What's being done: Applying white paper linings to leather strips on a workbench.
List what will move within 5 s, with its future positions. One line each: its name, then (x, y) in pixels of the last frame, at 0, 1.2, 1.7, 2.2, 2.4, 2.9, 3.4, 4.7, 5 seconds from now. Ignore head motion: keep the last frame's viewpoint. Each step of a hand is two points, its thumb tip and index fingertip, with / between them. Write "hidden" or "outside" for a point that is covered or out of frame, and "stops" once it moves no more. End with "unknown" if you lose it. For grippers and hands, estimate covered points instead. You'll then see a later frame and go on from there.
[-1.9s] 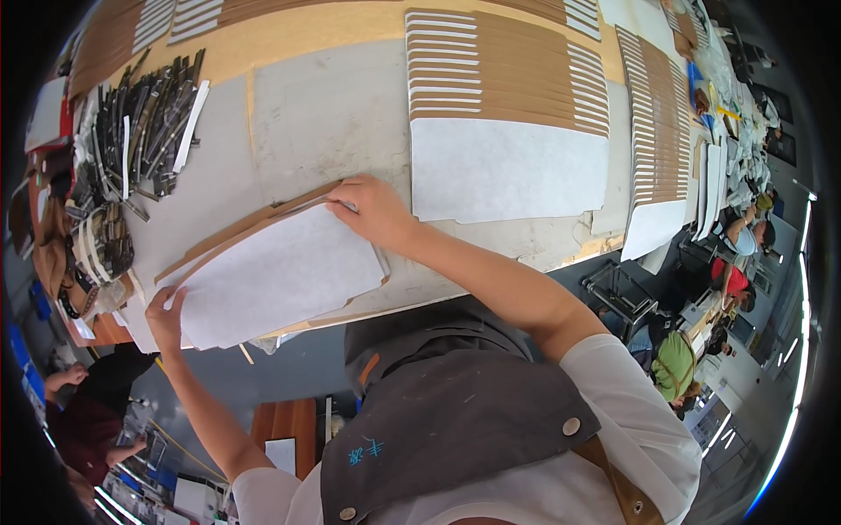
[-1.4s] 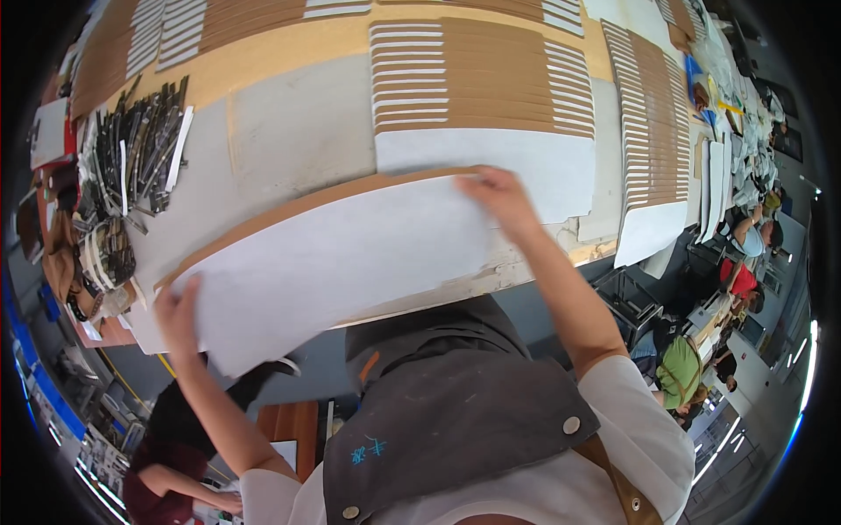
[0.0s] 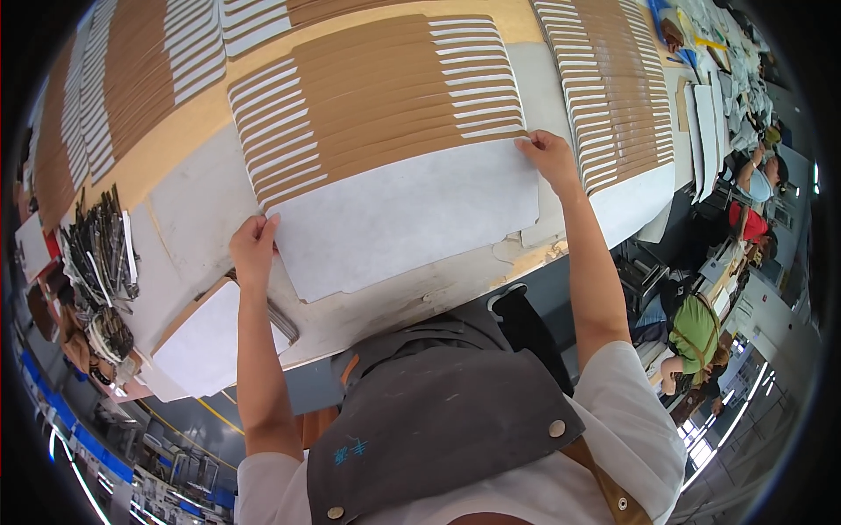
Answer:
white-lined tan leather panel: (410, 214) (405, 211) (381, 214) stops
bunch of white-lined tan leather panels: (210, 341) (210, 341) (210, 341) (211, 347) (215, 349) (227, 341) stops
left hand: (273, 217)/(272, 230) (285, 223)/(283, 233) (238, 286)/(228, 273) (235, 296)/(221, 282) (217, 304)/(208, 296) (192, 341)/(184, 334) (180, 353)/(175, 347) (177, 332)/(170, 327) (180, 328)/(174, 322)
right hand: (516, 141)/(522, 146) (526, 138)/(531, 135) (428, 172)/(416, 150) (239, 296)/(242, 288) (247, 293)/(252, 284) (253, 295)/(249, 287) (263, 284)/(269, 273) (227, 296)/(208, 286) (229, 296)/(209, 285)

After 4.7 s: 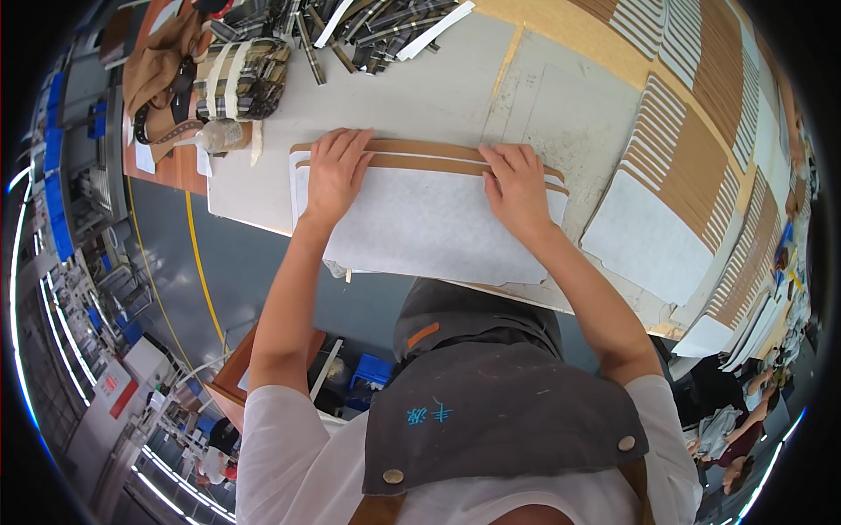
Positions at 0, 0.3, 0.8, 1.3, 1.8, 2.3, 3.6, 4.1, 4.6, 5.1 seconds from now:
bunch of white-lined tan leather panels: (427, 218) (428, 217) (425, 221) (429, 218) (427, 220) (427, 220) (416, 226) (418, 227) (412, 224) (636, 268)
left hand: (369, 153)/(373, 140) (372, 152)/(378, 141) (328, 171)/(324, 162) (361, 160)/(365, 144) (356, 166)/(364, 156) (356, 167)/(363, 158) (334, 159)/(330, 140) (328, 175)/(322, 167) (277, 195)/(275, 182) (567, 205)/(553, 205)
right hand: (491, 177)/(485, 151) (491, 178)/(487, 151) (505, 179)/(513, 174) (502, 182)/(492, 160) (489, 172)/(486, 156) (488, 174)/(485, 164) (489, 184)/(496, 183) (490, 180)/(495, 170) (519, 240)/(529, 245) (682, 288)/(676, 286)

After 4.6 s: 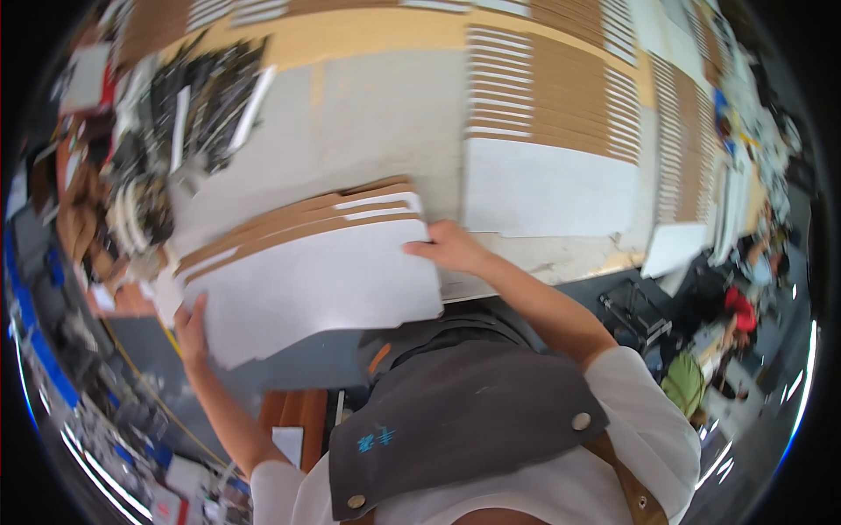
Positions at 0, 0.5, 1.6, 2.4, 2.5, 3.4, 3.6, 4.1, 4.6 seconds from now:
bunch of white-lined tan leather panels: (313, 278) (537, 223) (534, 217) (543, 215) (547, 215) (537, 219) stops
left hand: (201, 298)/(198, 287) (439, 198)/(429, 203) (439, 192)/(425, 196) (446, 181)/(427, 166) (475, 177)/(470, 151) (438, 200)/(430, 205) (443, 198)/(435, 211) (444, 198)/(430, 214) (445, 198)/(426, 211)
right hand: (410, 251)/(428, 249) (619, 213)/(613, 213) (606, 207)/(605, 213) (613, 199)/(625, 187) (607, 189)/(617, 173) (611, 205)/(609, 208) (614, 205)/(610, 207) (614, 203)/(610, 206) (613, 202)/(619, 205)

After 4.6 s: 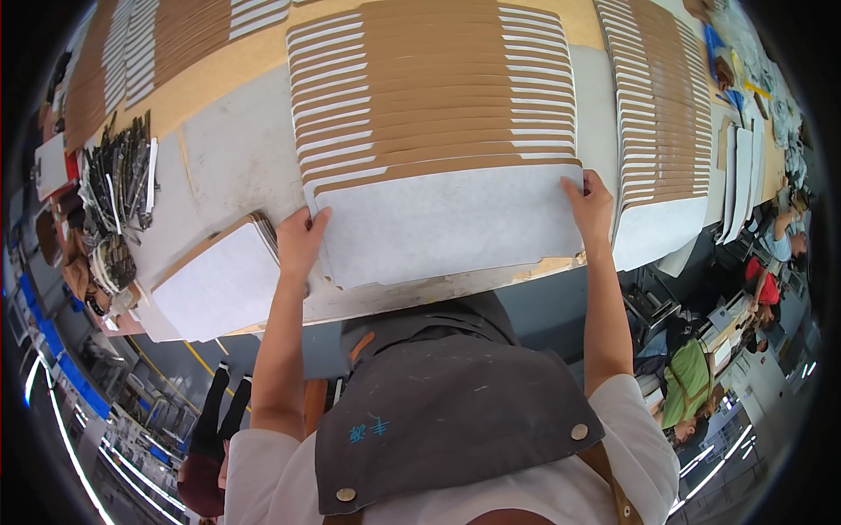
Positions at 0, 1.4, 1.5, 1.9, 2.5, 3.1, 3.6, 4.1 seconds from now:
left hand: (328, 212)/(315, 228) (321, 203)/(310, 221) (321, 203)/(310, 220) (319, 202)/(310, 217) (436, 198)/(433, 155) (419, 173)/(405, 129) (352, 181)/(335, 151) (237, 239)/(224, 222)
right hand: (562, 181)/(573, 184) (562, 176)/(572, 187) (561, 176)/(572, 187) (560, 176)/(568, 185) (484, 171)/(486, 136) (487, 160)/(498, 126) (469, 146)/(473, 116) (273, 236)/(255, 212)

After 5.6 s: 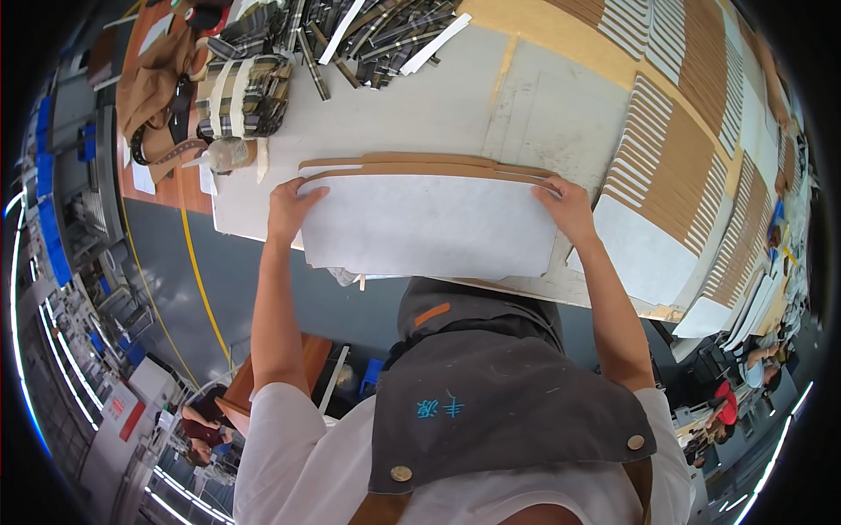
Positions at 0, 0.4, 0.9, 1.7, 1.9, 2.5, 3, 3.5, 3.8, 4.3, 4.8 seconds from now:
bunch of white-lined tan leather panels: (427, 220) (424, 221) (426, 220) (423, 222) (425, 229) (433, 224) (435, 238) (432, 227) stops
left hand: (326, 190)/(317, 185) (374, 172)/(364, 142) (372, 167)/(375, 158) (323, 174)/(323, 176) (319, 170)/(318, 174) (369, 167)/(367, 154) (369, 180)/(358, 174) (372, 168)/(364, 157) (371, 162)/(364, 158) (328, 177)/(320, 174) (306, 218)/(306, 216)
right hand: (535, 188)/(541, 183) (530, 193)/(531, 175) (489, 188)/(485, 161) (517, 183)/(523, 187) (518, 184)/(521, 187) (518, 186)/(522, 188) (516, 196)/(517, 199) (517, 195)/(523, 199) (513, 189)/(516, 188) (507, 187)/(516, 182) (533, 231)/(538, 239)

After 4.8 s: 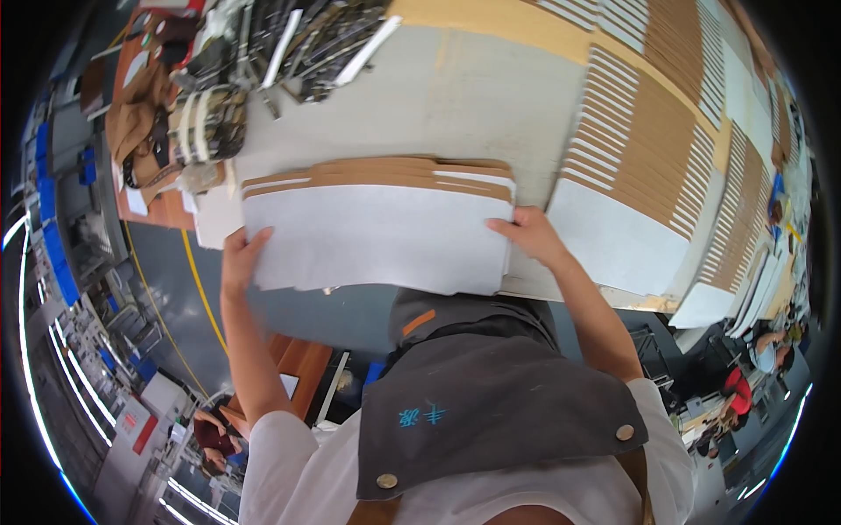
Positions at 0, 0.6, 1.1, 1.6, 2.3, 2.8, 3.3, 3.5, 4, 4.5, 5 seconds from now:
bunch of white-lined tan leather panels: (377, 228) (589, 257) (584, 254) (586, 256) (584, 253) (601, 254) (597, 254) (597, 253) (597, 257) (597, 265) (589, 260)
left hand: (267, 232)/(269, 231) (519, 233)/(507, 236) (511, 231)/(501, 234) (515, 229)/(504, 234) (509, 226)/(499, 227) (551, 215)/(558, 187) (588, 210)/(596, 195) (585, 212)/(595, 202) (570, 218)/(572, 204) (535, 218)/(525, 215) (526, 208)/(514, 206)
right hand: (488, 225)/(498, 233) (660, 271)/(654, 270) (649, 265)/(644, 265) (650, 268)/(645, 268) (651, 262)/(646, 267) (649, 252)/(661, 238) (637, 243)/(647, 229) (637, 240)/(645, 227) (645, 246)/(649, 244) (660, 259)/(655, 255) (655, 257)/(651, 256)

